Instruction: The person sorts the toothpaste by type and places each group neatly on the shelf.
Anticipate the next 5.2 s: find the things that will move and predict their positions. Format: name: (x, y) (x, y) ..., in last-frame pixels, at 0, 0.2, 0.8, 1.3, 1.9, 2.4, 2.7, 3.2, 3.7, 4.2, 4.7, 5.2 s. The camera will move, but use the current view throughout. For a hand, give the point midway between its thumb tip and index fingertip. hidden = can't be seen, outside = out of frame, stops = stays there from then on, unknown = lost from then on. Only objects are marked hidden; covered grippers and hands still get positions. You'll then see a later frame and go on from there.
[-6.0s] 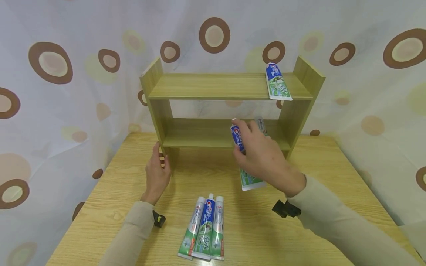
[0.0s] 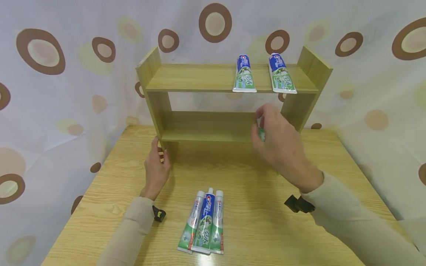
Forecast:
silver and green toothpaste tube: (218, 222) (218, 222) (218, 222) (218, 222) (218, 222) (218, 222) (218, 221) (222, 223) (225, 225) (227, 217) (232, 195) (240, 173)

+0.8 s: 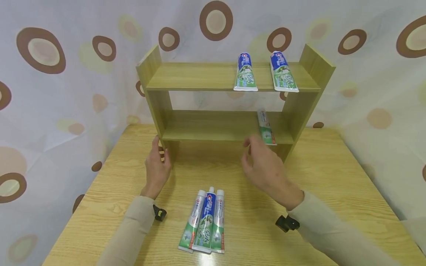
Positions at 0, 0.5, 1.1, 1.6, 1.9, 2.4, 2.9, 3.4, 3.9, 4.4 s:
silver and green toothpaste tube: (219, 221) (219, 221) (219, 221) (219, 221) (219, 221) (223, 223) (226, 224) (228, 216) (233, 194) (241, 172)
right hand: (248, 151) (238, 167) (229, 182) (222, 195) (221, 199) (221, 203) (223, 204) (226, 197) (230, 177) (238, 155)

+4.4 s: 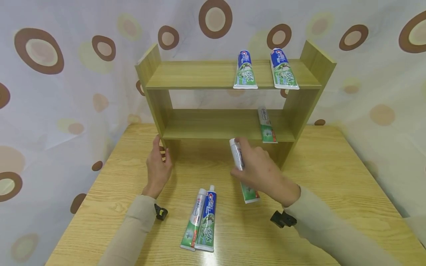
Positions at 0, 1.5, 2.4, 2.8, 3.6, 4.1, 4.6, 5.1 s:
silver and green toothpaste tube: (242, 171) (240, 129) (239, 126) stops
right hand: (239, 154) (237, 115) (239, 114) (242, 112) (224, 138) (222, 155) (219, 174) (217, 188)

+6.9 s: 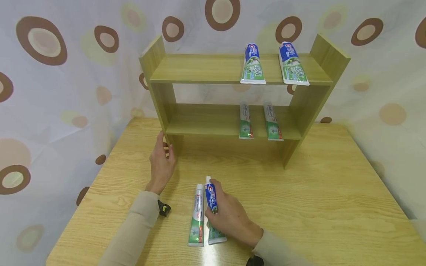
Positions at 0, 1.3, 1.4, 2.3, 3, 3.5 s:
blue and green toothpaste tube: (213, 211) (206, 146) (205, 139) (205, 91) (206, 65) (208, 63)
right hand: (215, 191) (208, 130) (207, 124) (206, 74) (207, 47) (212, 49)

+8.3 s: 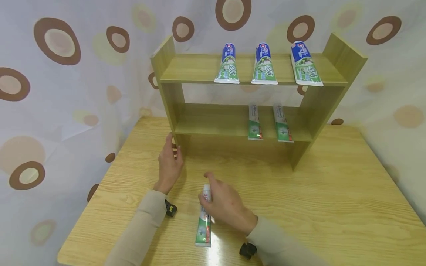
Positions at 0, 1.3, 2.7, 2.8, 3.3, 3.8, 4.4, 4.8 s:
silver and green toothpaste tube: (205, 216) (208, 214) (220, 159) (220, 157) (221, 146) (220, 133) (219, 128) (218, 125)
right hand: (207, 183) (208, 192) (218, 141) (219, 139) (221, 129) (220, 119) (221, 110) (222, 110)

